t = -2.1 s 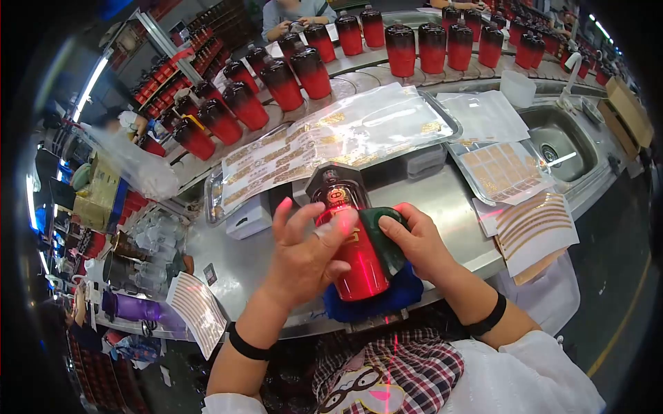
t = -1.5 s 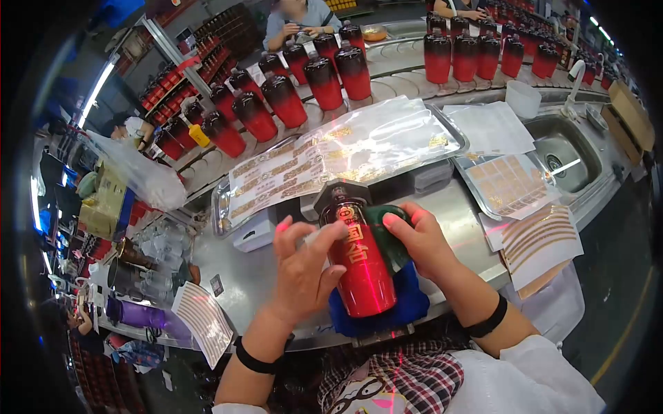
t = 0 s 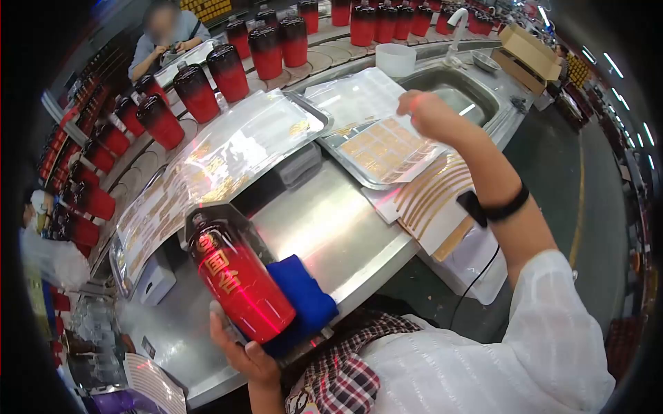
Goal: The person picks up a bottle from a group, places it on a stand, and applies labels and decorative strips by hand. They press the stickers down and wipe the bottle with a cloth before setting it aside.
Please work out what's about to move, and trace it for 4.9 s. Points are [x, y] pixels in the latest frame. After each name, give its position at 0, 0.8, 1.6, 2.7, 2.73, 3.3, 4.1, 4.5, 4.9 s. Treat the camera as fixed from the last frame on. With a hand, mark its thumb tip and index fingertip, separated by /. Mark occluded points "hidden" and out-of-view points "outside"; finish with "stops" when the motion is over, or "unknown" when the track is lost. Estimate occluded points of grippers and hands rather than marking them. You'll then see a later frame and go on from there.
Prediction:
white translucent cover sheet: [354, 98] [349, 106] [346, 107] [366, 92] [366, 92] [361, 95] [377, 93] [363, 90] [360, 88]
right hand: [416, 118]/[403, 116] [340, 87]/[324, 88] [324, 87]/[315, 87] [331, 140]/[330, 128] [332, 140]/[331, 128] [341, 109]/[341, 108] [390, 95]/[407, 93] [372, 102]/[386, 100] [373, 114]/[368, 112]

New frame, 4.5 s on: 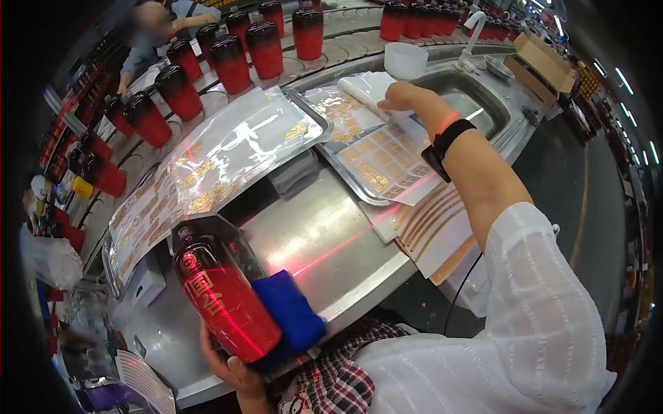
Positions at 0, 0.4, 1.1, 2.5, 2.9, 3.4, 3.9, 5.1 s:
red and black bottle with gold characters: [225, 296] [225, 296] [226, 298] [226, 298] [227, 298] [226, 305] [218, 313] [223, 296]
green wiping pad: hidden hidden hidden [418, 89] [506, 112] [525, 251] [316, 317] hidden
white translucent cover sheet: [369, 91] [366, 90] [368, 92] [385, 68] [464, 75] [510, 216] hidden hidden
small gold text decal: hidden hidden hidden hidden hidden hidden [190, 239] [219, 193]
left hand: [227, 362]/[203, 320] [228, 361]/[203, 320] [228, 361]/[203, 320] [228, 360]/[203, 320] [229, 366]/[203, 320] [231, 376]/[202, 325] [277, 357]/[213, 335] [267, 350]/[203, 319]
right hand: [378, 105]/[393, 103] [378, 119]/[373, 116] [389, 116]/[385, 109] [403, 57]/[400, 60] [513, 82]/[502, 83] [536, 238]/[533, 237] [308, 311]/[296, 284] [232, 184]/[210, 189]

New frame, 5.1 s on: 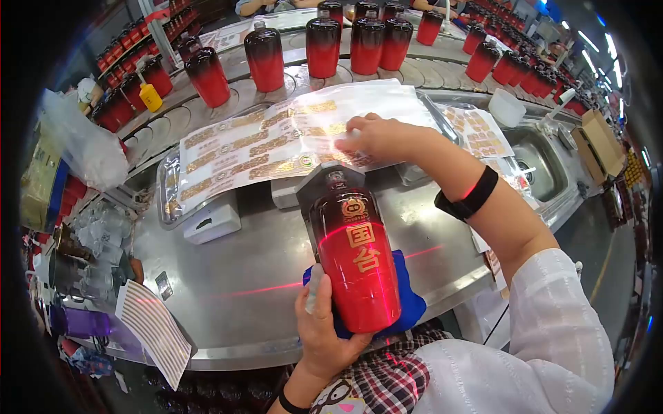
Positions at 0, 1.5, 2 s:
red and black bottle with gold characters: [356, 257] [356, 256] [367, 271]
small gold text decal: [355, 156] hidden [395, 327]
left hand: [379, 323]/[325, 276] [379, 321]/[322, 278] [365, 345]/[322, 280]
right hand: [369, 154]/[340, 149] [446, 110]/[450, 108] [414, 306]/[420, 301]

